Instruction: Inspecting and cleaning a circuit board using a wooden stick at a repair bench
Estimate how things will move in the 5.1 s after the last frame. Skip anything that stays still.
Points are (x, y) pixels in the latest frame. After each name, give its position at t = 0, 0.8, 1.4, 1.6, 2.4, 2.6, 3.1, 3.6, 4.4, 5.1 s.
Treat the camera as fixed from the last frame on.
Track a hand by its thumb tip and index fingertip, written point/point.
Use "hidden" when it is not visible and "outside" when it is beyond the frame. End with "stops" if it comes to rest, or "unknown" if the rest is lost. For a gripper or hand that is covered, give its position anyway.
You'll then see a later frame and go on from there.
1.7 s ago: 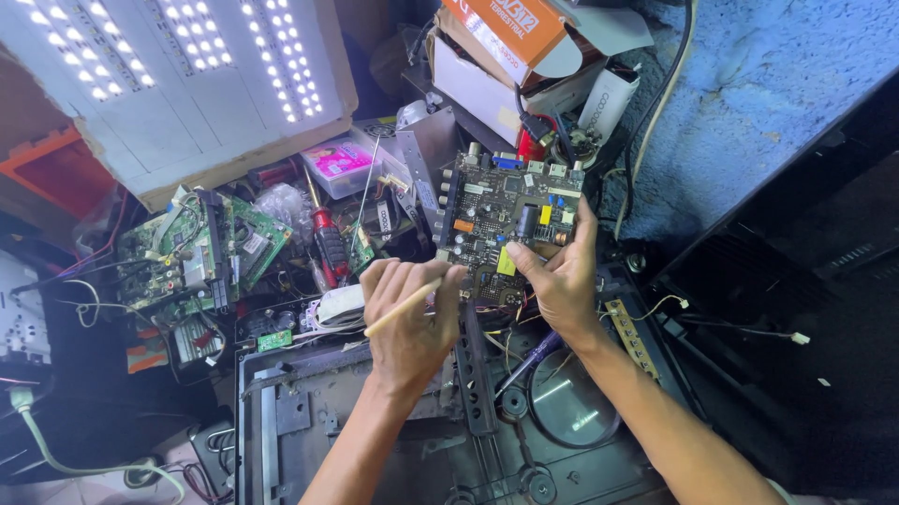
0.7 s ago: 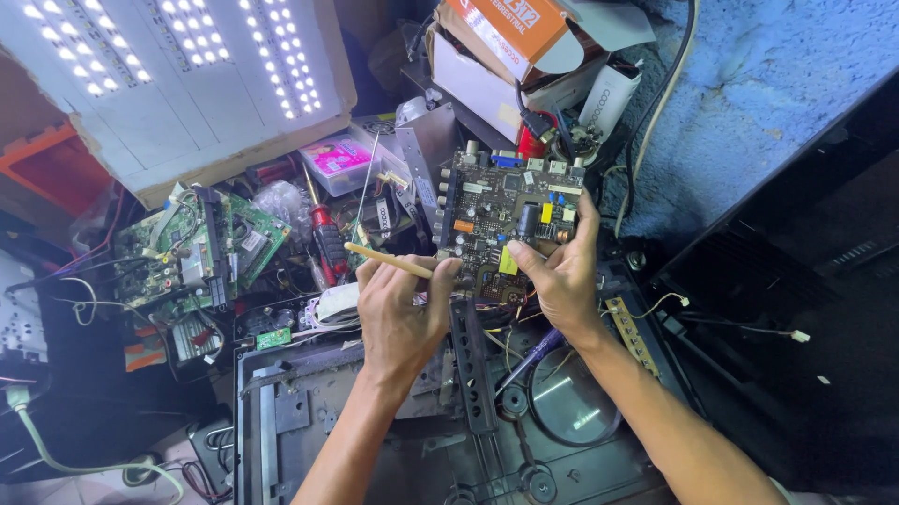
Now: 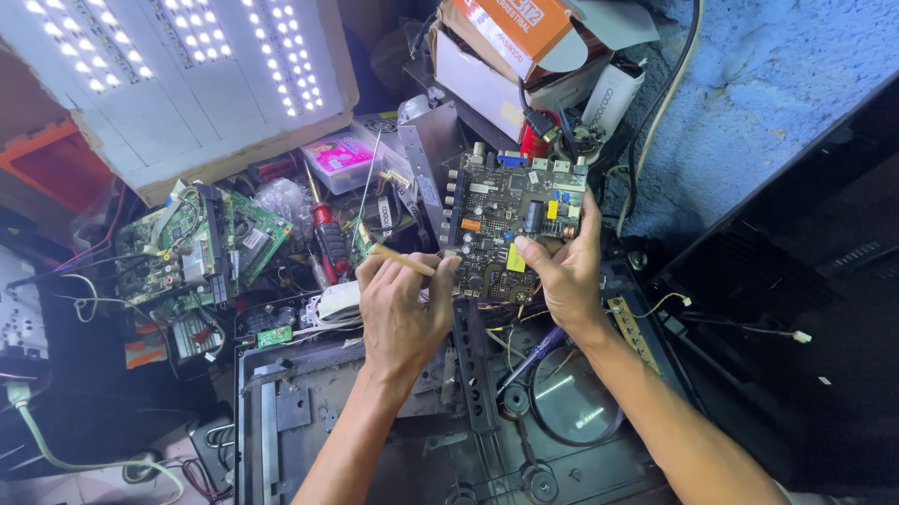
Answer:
wooden-handled brush: (417, 265) (423, 265) (416, 277) (430, 286) (383, 259) (386, 264) (396, 275) (357, 256) (402, 294) (394, 289)
left hand: (451, 258)/(446, 274) (462, 259)/(454, 272) (465, 262)/(456, 270) (471, 263)/(459, 268) (443, 253)/(447, 262) (442, 252)/(446, 260) (447, 257)/(445, 263) (410, 247)/(413, 254) (454, 262)/(446, 239) (445, 255)/(442, 238)
right hand: (519, 239)/(584, 181) (518, 241)/(582, 178) (517, 240)/(577, 176) (515, 242)/(569, 176) (519, 239)/(574, 181) (518, 242)/(574, 183) (514, 245)/(575, 183) (519, 242)/(600, 180) (550, 238)/(599, 189) (517, 256)/(597, 180)

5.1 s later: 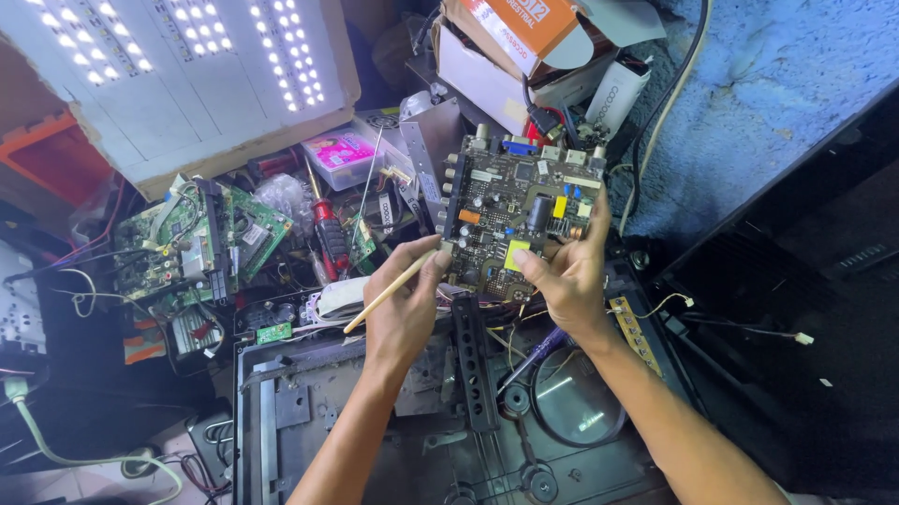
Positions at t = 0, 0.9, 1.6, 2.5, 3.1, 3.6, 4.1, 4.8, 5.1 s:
dark circuit board with yellow transformer: (523, 219) (495, 226) (494, 225) (500, 216) stops
wooden-handled brush: (395, 286) (410, 286) (419, 285) (429, 305) (425, 294) (429, 293) (423, 289) (421, 291) (443, 304)
left hand: (446, 252)/(443, 235) (467, 258)/(470, 235) (462, 254)/(465, 228) (479, 268)/(477, 258) (474, 263)/(469, 251) (467, 263)/(472, 250) (467, 259)/(472, 247) (463, 258)/(468, 244) (489, 272)/(493, 257)
right hand: (519, 254)/(600, 178) (513, 255)/(566, 179) (507, 256)/(560, 178) (502, 255)/(533, 209) (503, 252)/(535, 210) (503, 253)/(536, 210) (504, 256)/(536, 215) (498, 257)/(527, 215) (497, 259)/(528, 215)

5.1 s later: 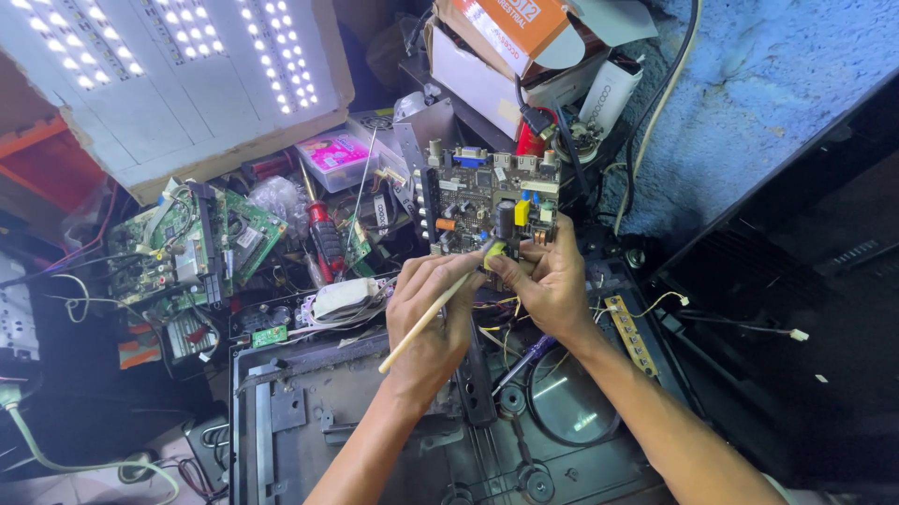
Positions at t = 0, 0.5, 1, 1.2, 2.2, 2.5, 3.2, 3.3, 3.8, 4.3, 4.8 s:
dark circuit board with yellow transformer: (490, 213) (490, 212) (494, 213) (490, 213) (490, 213) (488, 214) (491, 211) (497, 214) (517, 210) (504, 226) (522, 207)
wooden-handled brush: (437, 306) (445, 318) (450, 325) (454, 327) (457, 325) (457, 323) (430, 316) (395, 299) (375, 279) (376, 278) (354, 283)
left hand: (483, 273)/(486, 258) (485, 278)/(493, 266) (484, 280)/(495, 273) (489, 281)/(498, 274) (493, 281)/(500, 278) (495, 283)/(502, 281) (479, 278)/(486, 274) (439, 268)/(448, 260) (404, 248)/(407, 223) (405, 246)/(409, 217) (401, 250)/(413, 247)
right hand: (491, 259)/(522, 216) (497, 262)/(527, 218) (496, 259)/(528, 212) (497, 264)/(527, 217) (494, 264)/(526, 217) (495, 263)/(525, 217) (494, 262)/(528, 215) (495, 254)/(529, 207) (519, 233)/(548, 206) (535, 232)/(534, 226) (547, 216)/(549, 209)

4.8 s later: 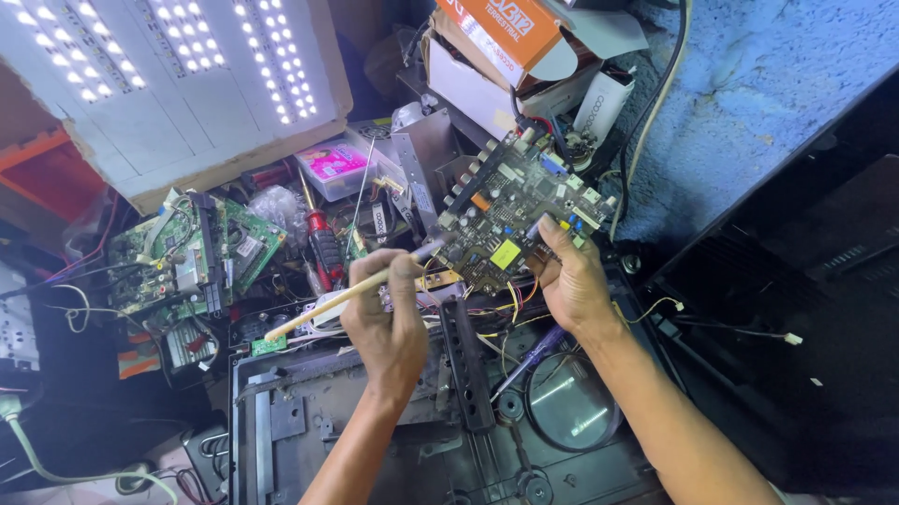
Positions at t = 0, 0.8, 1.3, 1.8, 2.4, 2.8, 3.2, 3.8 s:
wooden-handled brush: (354, 292) (412, 302) (448, 310) (425, 308) (430, 299) (429, 311) (438, 312) (425, 295)
left hand: (400, 260)/(411, 256) (450, 271)/(453, 261) (480, 282)/(481, 279) (458, 278)/(465, 276) (443, 272)/(450, 272) (470, 284)/(472, 285) (476, 285)/(476, 284) (458, 277)/(460, 280)

